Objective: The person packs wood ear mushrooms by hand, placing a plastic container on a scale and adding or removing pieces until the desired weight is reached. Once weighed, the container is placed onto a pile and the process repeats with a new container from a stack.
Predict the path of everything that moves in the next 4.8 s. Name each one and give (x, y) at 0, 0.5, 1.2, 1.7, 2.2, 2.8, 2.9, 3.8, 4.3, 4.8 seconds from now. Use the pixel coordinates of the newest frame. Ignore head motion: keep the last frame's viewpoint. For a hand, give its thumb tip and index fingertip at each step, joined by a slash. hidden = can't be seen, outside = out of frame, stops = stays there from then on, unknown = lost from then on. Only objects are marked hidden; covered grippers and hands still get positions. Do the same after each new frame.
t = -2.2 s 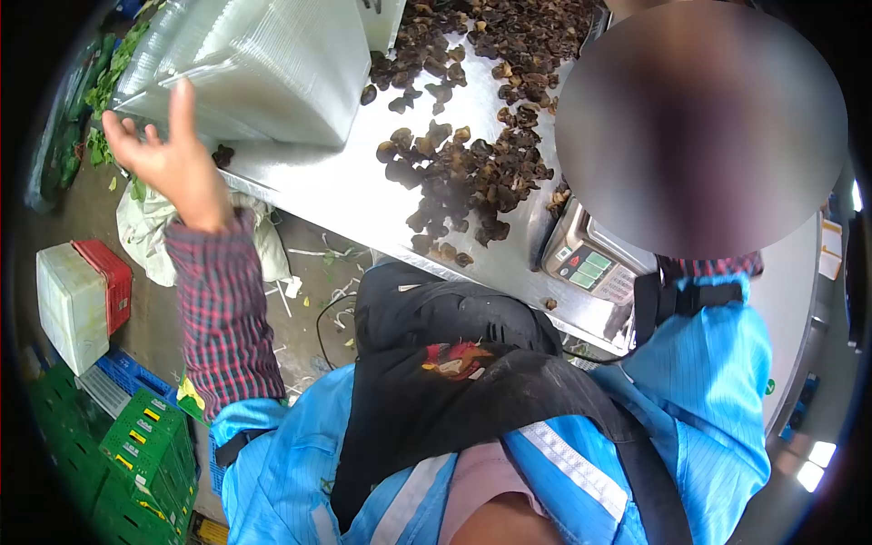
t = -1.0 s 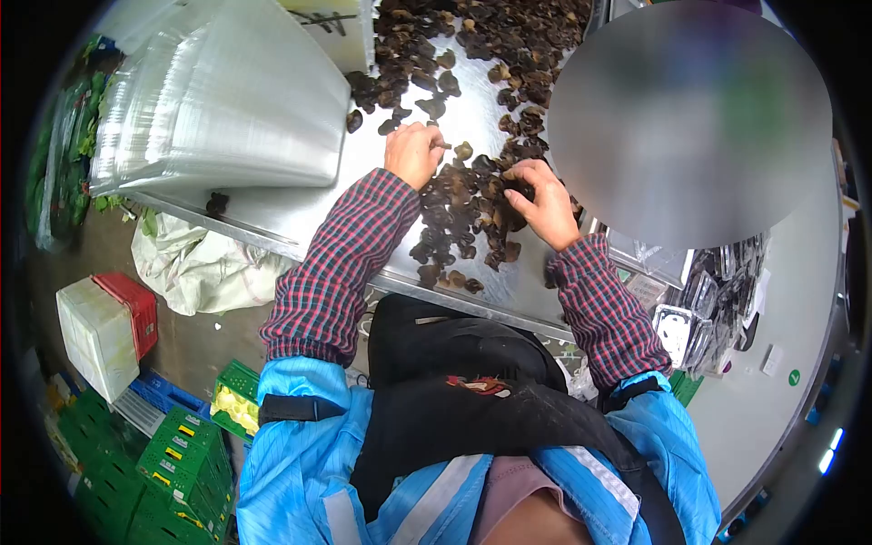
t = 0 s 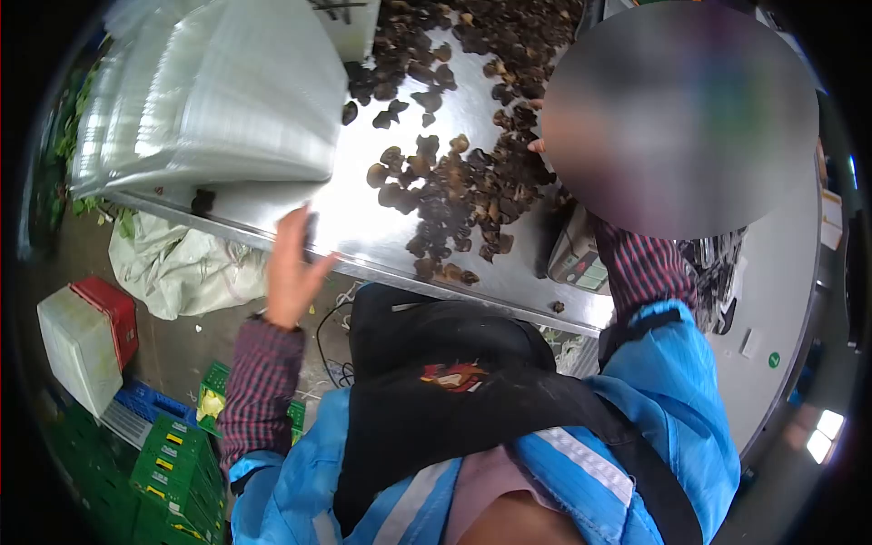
clear plastic clamshell container: (649, 216) (649, 216) (649, 216) (649, 216) (649, 216) (649, 216) (649, 216) (649, 216) (649, 216) (631, 215)
handful of dark wood ear mushrooms: (466, 191) (472, 210) (661, 222) (648, 220) (649, 221) (649, 221) (649, 221) (649, 221) (649, 221) (633, 217)
left hand: (326, 254)/(300, 205) (456, 241)/(468, 177) (648, 242)/(672, 212) (638, 218)/(669, 206) (527, 268)/(541, 242) (502, 274)/(517, 265) (504, 273)/(517, 264) (492, 260)/(500, 253) (639, 242)/(648, 221) (641, 216)/(625, 208)
right hand: (530, 151)/(530, 105) (479, 239)/(487, 182) (654, 240)/(674, 206) (650, 247)/(678, 216) (685, 260)/(692, 249) (669, 277)/(675, 269) (672, 275)/(678, 267) (530, 245)/(534, 232) (662, 240)/(675, 224) (679, 243)/(682, 222)

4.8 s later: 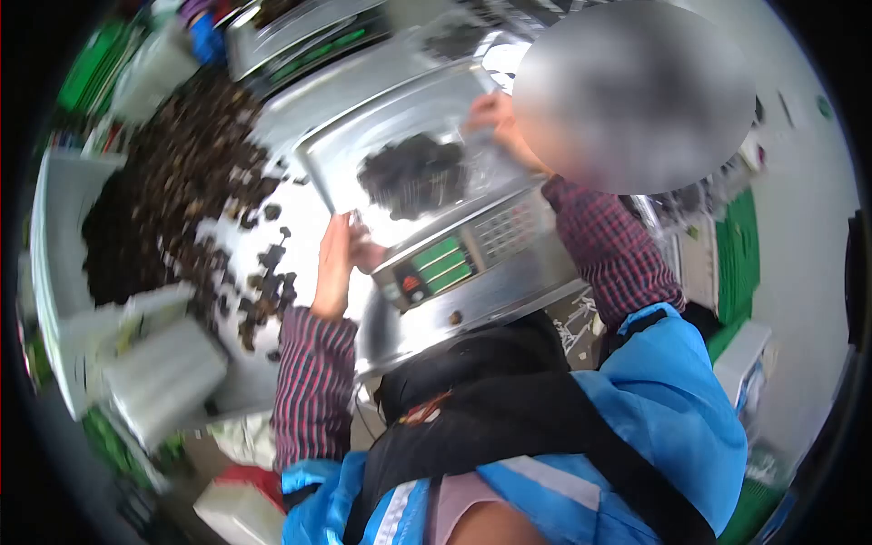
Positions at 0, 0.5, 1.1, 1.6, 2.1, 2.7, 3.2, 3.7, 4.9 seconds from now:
clear plastic clamshell container: (414, 174) (424, 181) (670, 127) (626, 128) hidden hidden hidden hidden hidden
clear plastic clamshell container: hidden hidden hidden hidden hidden (146, 437) (99, 425) (396, 151) (417, 147)
handful of dark wood ear mushrooms: (413, 176) (426, 176) (672, 129) (627, 128) hidden hidden hidden hidden hidden
left hand: (343, 217)/(353, 210) (409, 232)/(391, 215) (526, 209)/(521, 196) (374, 276)/(366, 261) (159, 429)/(158, 450) (150, 454)/(149, 458) (155, 449)/(154, 463) (205, 365)/(193, 356) (214, 326)/(212, 318)
right hand: (490, 134)/(461, 111) (509, 177)/(493, 153) (701, 170)/(697, 164) (662, 145)/(669, 129) (124, 399)/(110, 397) (155, 445)/(151, 439) (95, 444)/(94, 435) (348, 256)/(336, 250) (147, 289)/(136, 285)

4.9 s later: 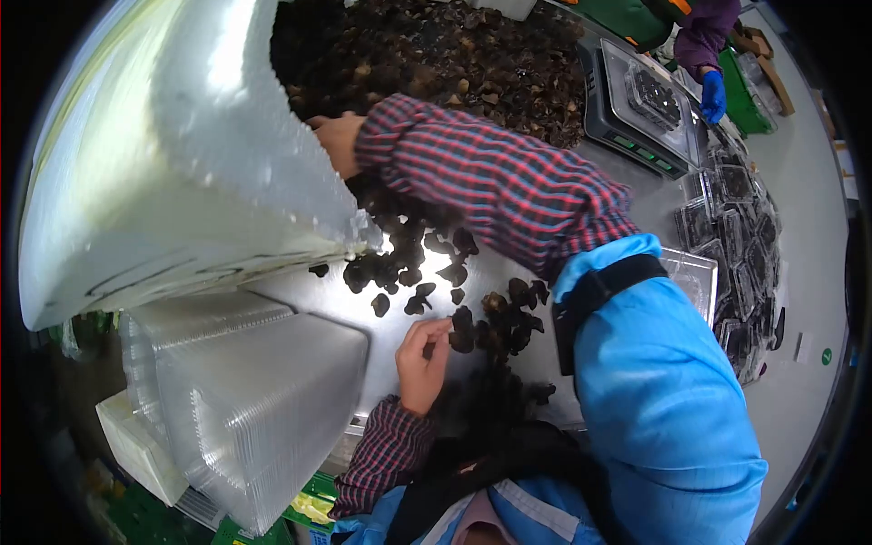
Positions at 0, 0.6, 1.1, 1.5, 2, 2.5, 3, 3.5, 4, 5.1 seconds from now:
handful of dark wood ear mushrooms: hidden (474, 199) (486, 271) (616, 318) (678, 320) (684, 325) (676, 323) stops
small clump of wood ear mushrooms: hidden hidden hidden hidden hidden hidden (727, 355) (559, 383) (549, 368) hidden
left hand: (444, 335)/(447, 324) (477, 247)/(445, 181) (485, 293)/(490, 245) (608, 342)/(653, 309) (677, 350)/(704, 323) (678, 356)/(706, 320) (690, 379)/(678, 356) (574, 383)/(568, 366) (556, 371)/(560, 356) (668, 341)/(657, 322)
right hand: (328, 196)/(293, 168) (502, 232)/(479, 158) (488, 294)/(488, 242) (611, 345)/(637, 300) (676, 342)/(696, 313) (698, 345)/(713, 319) (714, 367)/(722, 345) (605, 442)/(610, 420) (649, 429)/(651, 412) (706, 343)/(711, 321)

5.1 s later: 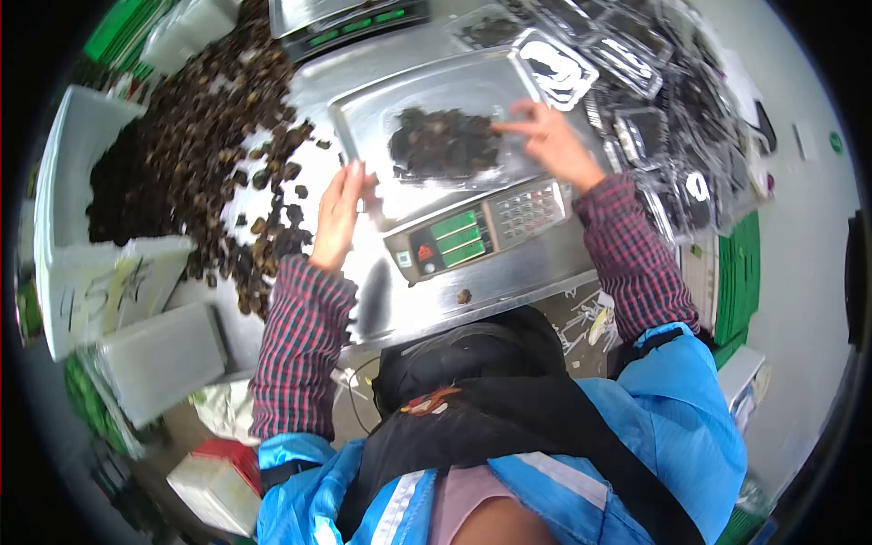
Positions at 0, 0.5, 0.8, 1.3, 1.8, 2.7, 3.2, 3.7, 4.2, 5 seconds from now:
left hand: (367, 173)/(362, 162) (357, 169)/(355, 161) (361, 194)/(360, 184) (342, 187)/(344, 167) (241, 360)/(241, 353) (202, 407)/(201, 405) (254, 345)/(255, 338) (362, 208)/(362, 183) (390, 184)/(384, 172) (290, 224)/(293, 209)
right hand: (528, 141)/(498, 108) (532, 128)/(530, 119) (413, 124)/(424, 117) (397, 128)/(399, 128) (272, 283)/(270, 278) (216, 208)/(210, 203) (342, 151)/(345, 144) (492, 92)/(502, 75) (512, 170)/(498, 139) (567, 172)/(563, 154)

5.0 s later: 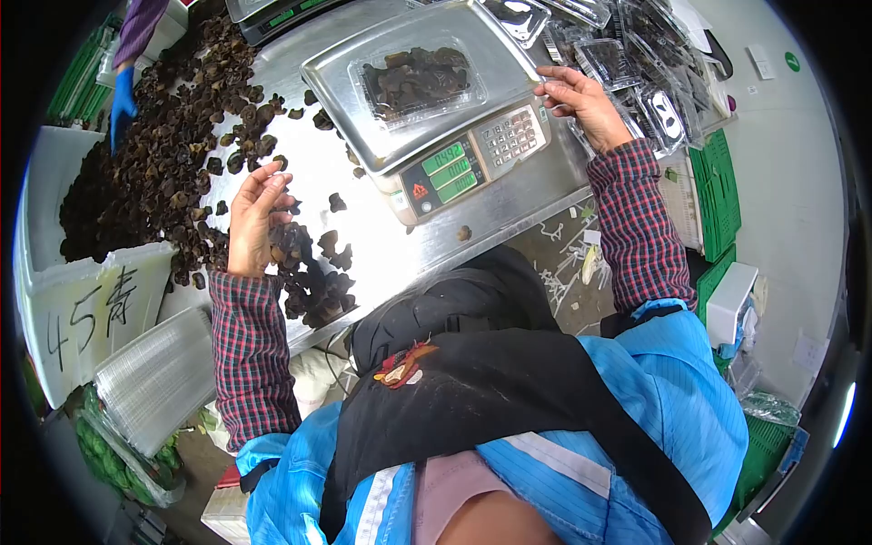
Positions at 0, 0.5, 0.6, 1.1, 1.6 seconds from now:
clear plastic clamshell container: (417, 82) (417, 82) (417, 82) outside outside
handful of dark wood ear mushrooms: (416, 80) (416, 80) (416, 80) outside outside
left hand: (280, 177)/(280, 166) (334, 127)/(328, 119) (352, 118)/(336, 107) (516, 59)/(502, 47) (468, 75)/(459, 70)
right hand: (547, 85)/(538, 73) (538, 77)/(529, 73) (501, 80)/(496, 77) (643, 10)/(633, 8) outside

